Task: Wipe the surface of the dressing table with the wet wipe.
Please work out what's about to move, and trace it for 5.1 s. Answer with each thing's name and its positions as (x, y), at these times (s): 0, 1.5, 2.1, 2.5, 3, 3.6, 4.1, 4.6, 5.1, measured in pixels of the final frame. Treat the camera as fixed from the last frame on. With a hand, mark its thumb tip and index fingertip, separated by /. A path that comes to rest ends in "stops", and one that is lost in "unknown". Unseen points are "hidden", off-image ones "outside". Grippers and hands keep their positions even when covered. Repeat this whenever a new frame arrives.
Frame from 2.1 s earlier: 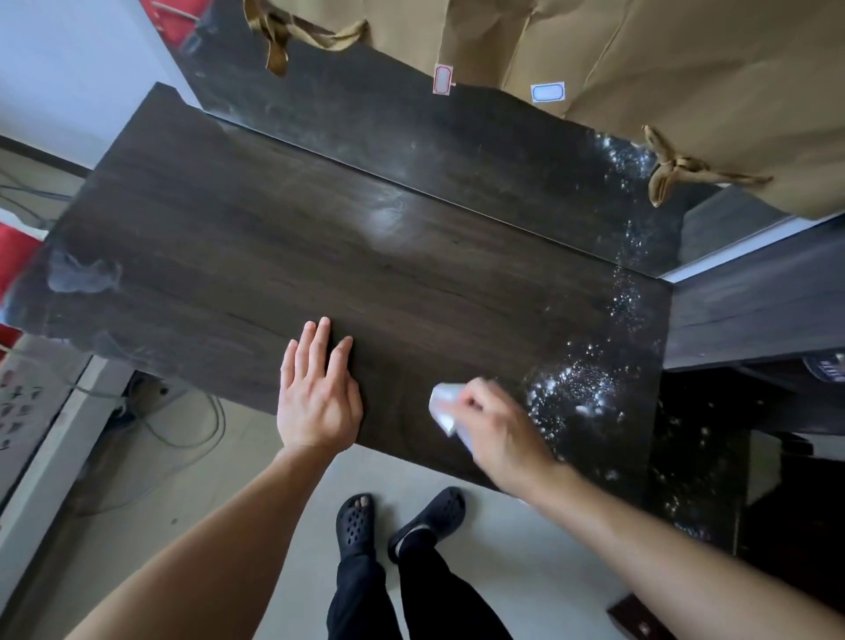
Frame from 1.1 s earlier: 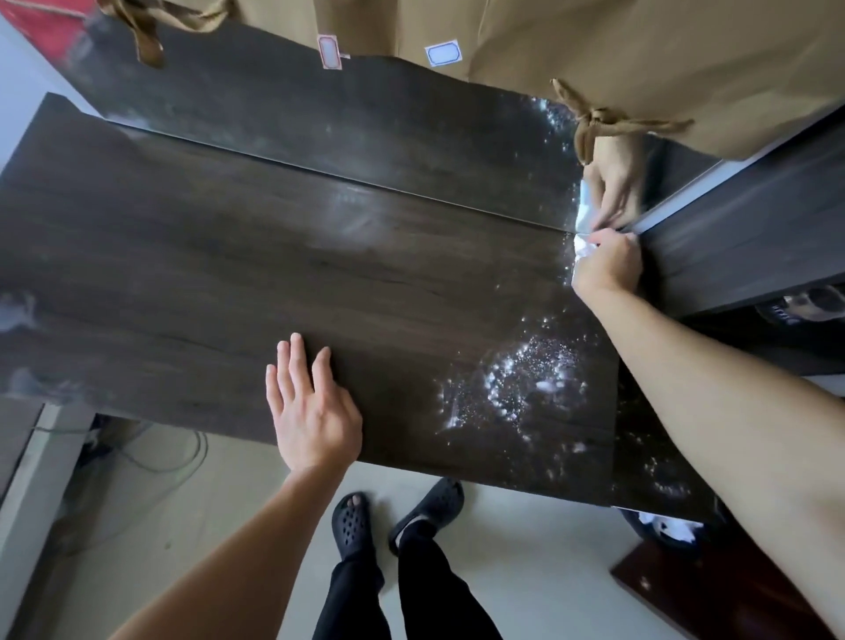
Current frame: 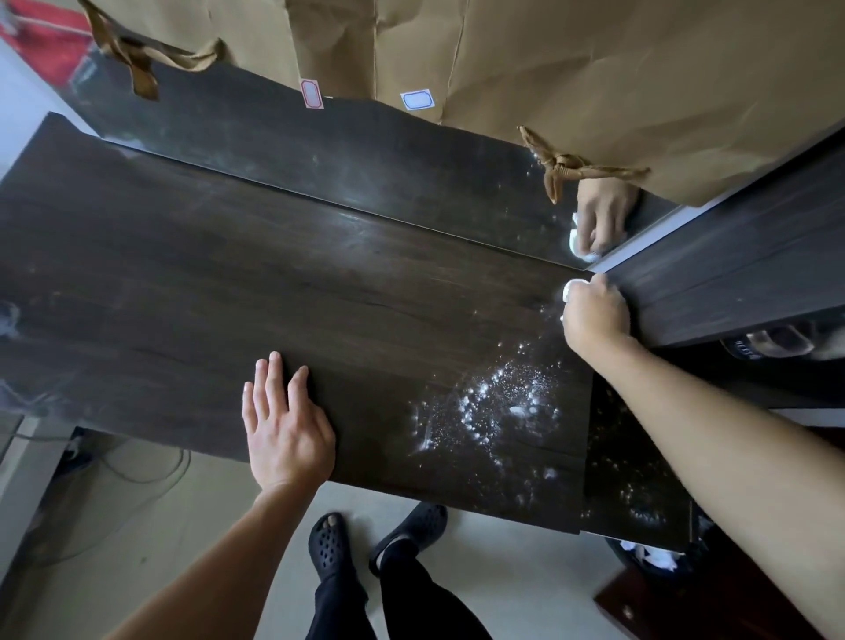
white wet wipe: (573, 289) (415, 366) (418, 364) (564, 501) (591, 516) (578, 398) (534, 477) (547, 428) (547, 304)
left hand: (303, 402)/(295, 374) (302, 403)/(295, 373) (303, 405)/(298, 376) (306, 409)/(299, 375) (305, 404)/(299, 374) (336, 417)/(326, 382) stops
right hand: (575, 307)/(569, 298) (441, 390)/(416, 380) (437, 399)/(413, 375) (586, 526)/(558, 495) (602, 529)/(592, 494) (608, 400)/(593, 377) (547, 499)/(540, 474) (566, 444)/(548, 428) (562, 307)/(551, 298)

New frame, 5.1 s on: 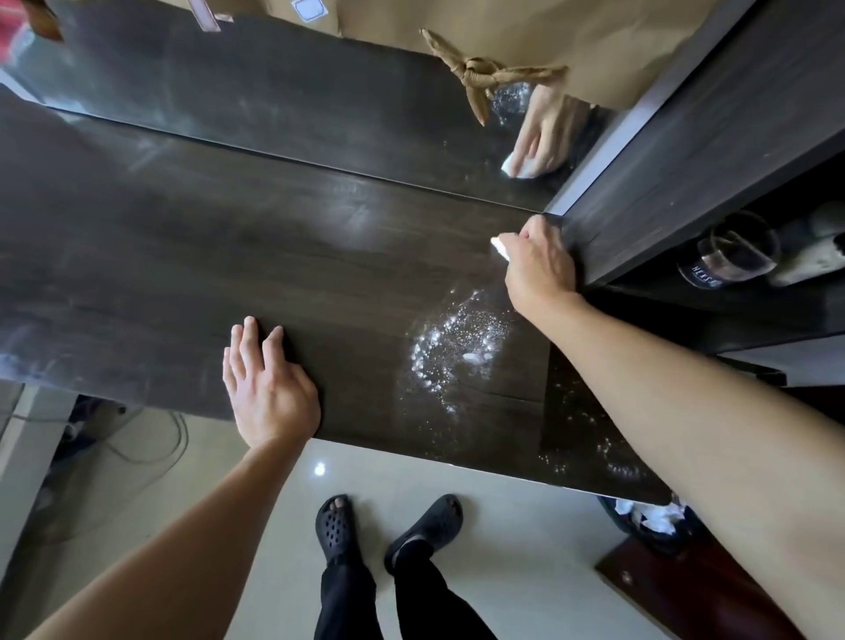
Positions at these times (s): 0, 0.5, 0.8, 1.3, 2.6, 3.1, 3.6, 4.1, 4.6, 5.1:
white wet wipe: (500, 247) (494, 318) (459, 424) (461, 301) (417, 331) (439, 285) (473, 345) (507, 459) (452, 419) (416, 297)
left hand: (281, 365)/(272, 334) (279, 366)/(271, 335) (279, 367)/(272, 334) (280, 366)/(271, 335) (280, 366)/(273, 334) (280, 367)/(274, 336) (290, 371)/(286, 336) stops
right hand: (515, 249)/(505, 241) (502, 321)/(492, 316) (470, 427)/(453, 415) (475, 302)/(462, 293) (436, 327)/(418, 317) (449, 285)/(435, 275) (488, 345)/(471, 330) (514, 459)/(506, 431) (454, 419)/(444, 414) (427, 300)/(418, 292)

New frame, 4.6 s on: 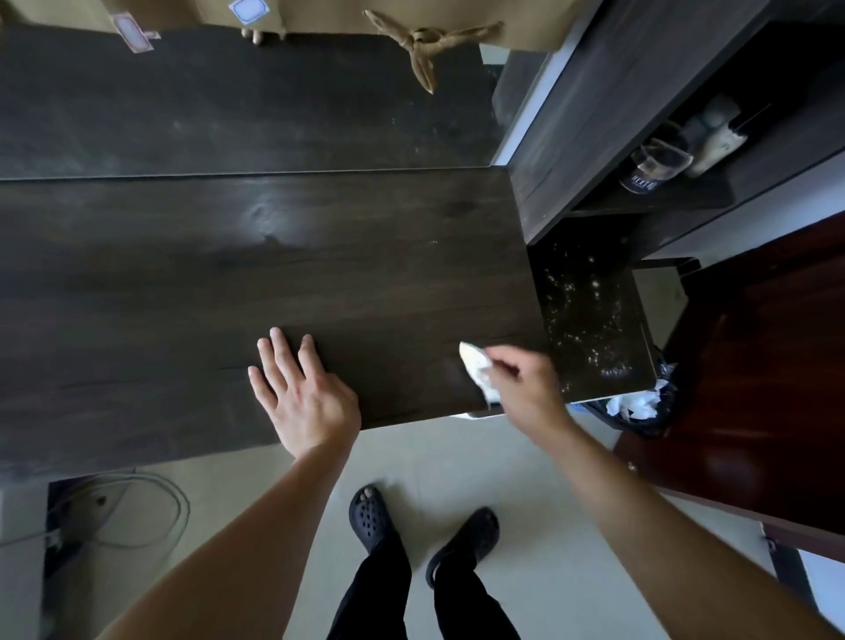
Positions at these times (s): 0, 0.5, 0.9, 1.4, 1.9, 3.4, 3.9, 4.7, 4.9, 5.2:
white wet wipe: (478, 369) (405, 274) (470, 261) (523, 484) (640, 384) (611, 391) (586, 432) (594, 291) (580, 218) (583, 265)
left hand: (318, 378)/(300, 345) (316, 376)/(299, 347) (317, 376)/(300, 347) (319, 378)/(304, 349) (512, 350)/(499, 329) (524, 334)/(502, 312) stops
right hand: (479, 369)/(470, 368) (416, 274)/(405, 270) (487, 263)/(467, 257) (534, 467)/(513, 468) (656, 383)/(646, 372) (627, 397)/(609, 390) (611, 439)/(583, 421) (608, 298)/(592, 290) (591, 215)/(582, 206) (602, 272)/(584, 262)

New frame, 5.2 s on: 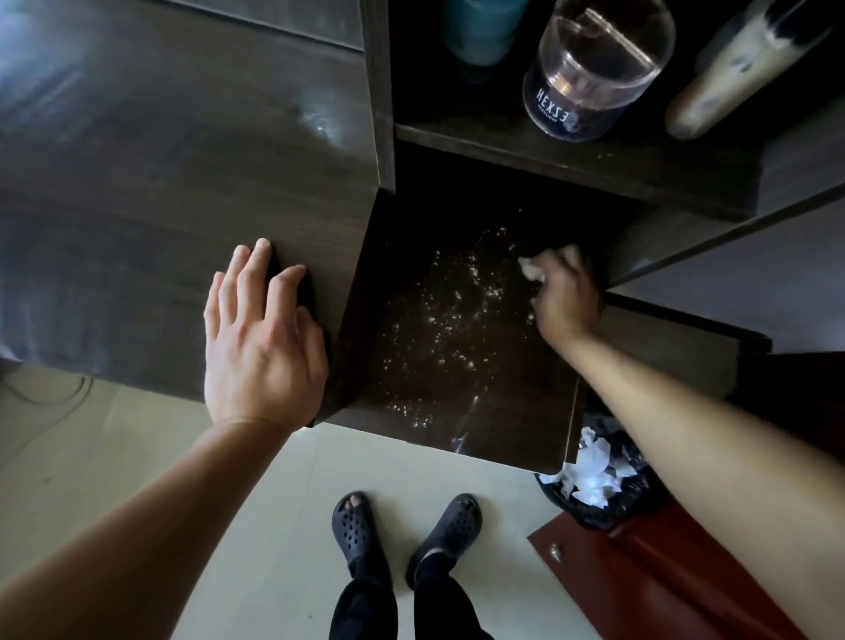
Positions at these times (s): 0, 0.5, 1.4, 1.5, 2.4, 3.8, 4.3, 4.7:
white wet wipe: (531, 269) (500, 345) (514, 315) (543, 244) (480, 279) (510, 259) (491, 338) (449, 340)
right hand: (553, 289)/(534, 266) (519, 366)/(497, 350) (511, 304)/(502, 312) (550, 234)/(541, 233) (474, 276)/(486, 280) (506, 247)/(506, 246) (490, 330)/(492, 333) (449, 332)/(452, 342)

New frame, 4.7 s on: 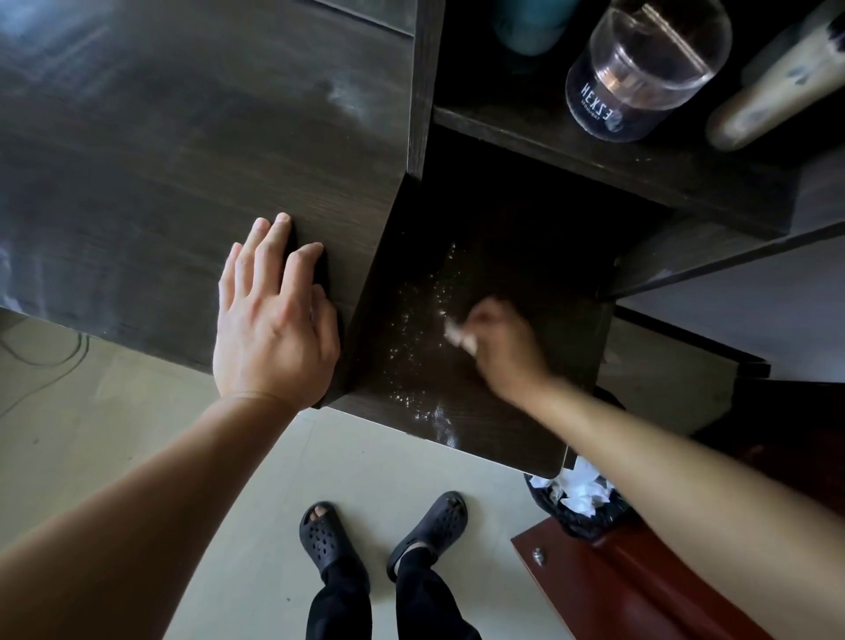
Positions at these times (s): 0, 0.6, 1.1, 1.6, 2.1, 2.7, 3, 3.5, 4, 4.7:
white wet wipe: (458, 335) (502, 298) (544, 193) (511, 229) (455, 357) (465, 418) (400, 442) (396, 403) (479, 247) (408, 260)
right hand: (460, 327)/(461, 337) (529, 308)/(513, 293) (550, 195)/(552, 195) (517, 230)/(514, 232) (475, 376)/(451, 367) (484, 437)/(455, 418) (415, 468)/(387, 438) (403, 421)/(386, 406) (484, 259)/(481, 235) (420, 270)/(421, 260)

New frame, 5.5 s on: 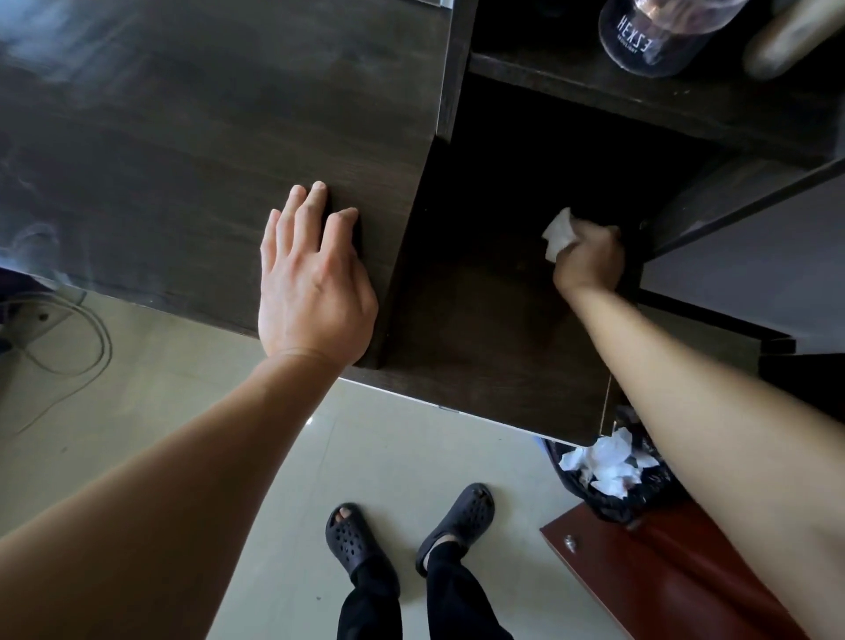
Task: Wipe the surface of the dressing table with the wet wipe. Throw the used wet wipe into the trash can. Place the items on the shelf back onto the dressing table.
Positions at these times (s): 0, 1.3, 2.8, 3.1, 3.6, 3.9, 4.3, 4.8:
white wet wipe: (560, 234) (547, 425) (608, 454) (631, 474) stops
beige foundation bottle with black cap: (795, 36) (795, 36) (795, 36) (795, 36) (795, 36) (795, 36) (795, 36) outside
left hand: (341, 251)/(341, 216) (359, 291)/(370, 246) (593, 397)/(593, 366) (596, 399)/(595, 368) (529, 467)/(528, 446) (457, 467)/(467, 439) (507, 277)/(517, 245) outside
right hand: (558, 229)/(565, 228) (563, 437)/(538, 405) (599, 465)/(596, 463) (610, 491)/(607, 495) (619, 558)/(615, 542) (634, 550)/(610, 515) (812, 293)/(817, 265) outside

